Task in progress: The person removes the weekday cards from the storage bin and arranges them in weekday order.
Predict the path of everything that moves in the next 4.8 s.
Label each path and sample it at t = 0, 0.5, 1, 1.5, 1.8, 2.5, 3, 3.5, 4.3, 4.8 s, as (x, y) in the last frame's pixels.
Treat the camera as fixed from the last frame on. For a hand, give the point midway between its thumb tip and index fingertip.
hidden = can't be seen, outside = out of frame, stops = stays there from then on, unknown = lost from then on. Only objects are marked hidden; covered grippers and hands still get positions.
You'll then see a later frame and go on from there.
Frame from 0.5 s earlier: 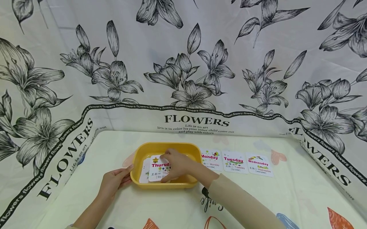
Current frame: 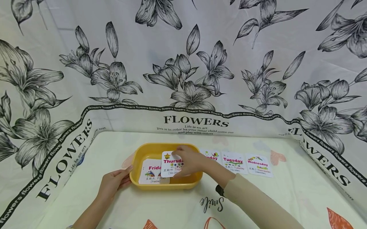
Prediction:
Thursday flashcard: (175, 164) (193, 161) (212, 162) (225, 164) (224, 171) (216, 183) (214, 183) (213, 182) stops
right hand: (168, 167) (185, 164) (203, 165) (215, 167) (213, 175) (208, 187) (206, 187) (204, 188) (211, 185) (211, 182)

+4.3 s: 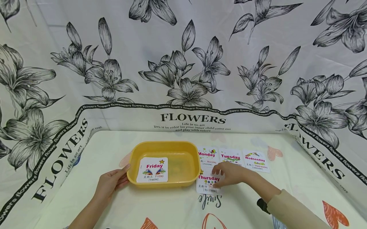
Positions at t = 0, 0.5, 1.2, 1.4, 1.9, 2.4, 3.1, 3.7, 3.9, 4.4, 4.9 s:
right hand: (209, 182) (208, 179) (198, 173) (192, 171) (176, 170) (163, 173) (153, 172) (149, 175) stops

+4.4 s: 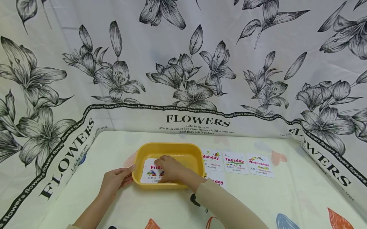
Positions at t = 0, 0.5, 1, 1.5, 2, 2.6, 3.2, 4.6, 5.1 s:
Friday flashcard: (156, 171) (156, 172) (156, 171) (160, 168) (169, 167) (186, 160) (205, 157) (245, 177) (245, 185)
right hand: (151, 175) (151, 176) (151, 175) (153, 173) (162, 171) (179, 164) (198, 161) (234, 181) (234, 189)

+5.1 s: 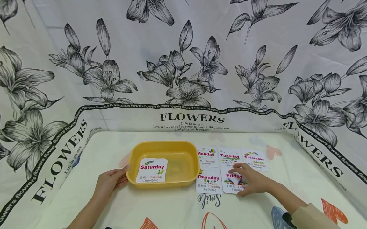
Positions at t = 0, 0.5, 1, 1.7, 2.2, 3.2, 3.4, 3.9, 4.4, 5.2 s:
right hand: (229, 185) (230, 187) (230, 182) (232, 176) (216, 168) (184, 162) (176, 164) (158, 169) (150, 174) (145, 174)

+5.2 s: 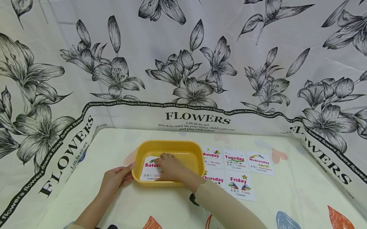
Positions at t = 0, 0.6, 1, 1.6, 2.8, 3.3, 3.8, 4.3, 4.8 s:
Saturday flashcard: (155, 169) (156, 169) (156, 165) (160, 164) (202, 162) (221, 163) (242, 168) (264, 172) (267, 182)
right hand: (150, 173) (150, 173) (151, 169) (156, 167) (197, 165) (216, 167) (238, 172) (259, 177) (263, 185)

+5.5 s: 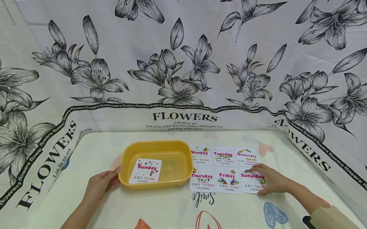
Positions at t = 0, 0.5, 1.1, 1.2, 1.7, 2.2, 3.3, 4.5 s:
right hand: (250, 184) (249, 182) (249, 179) (248, 178) (236, 173) (221, 168) (178, 159) (147, 167)

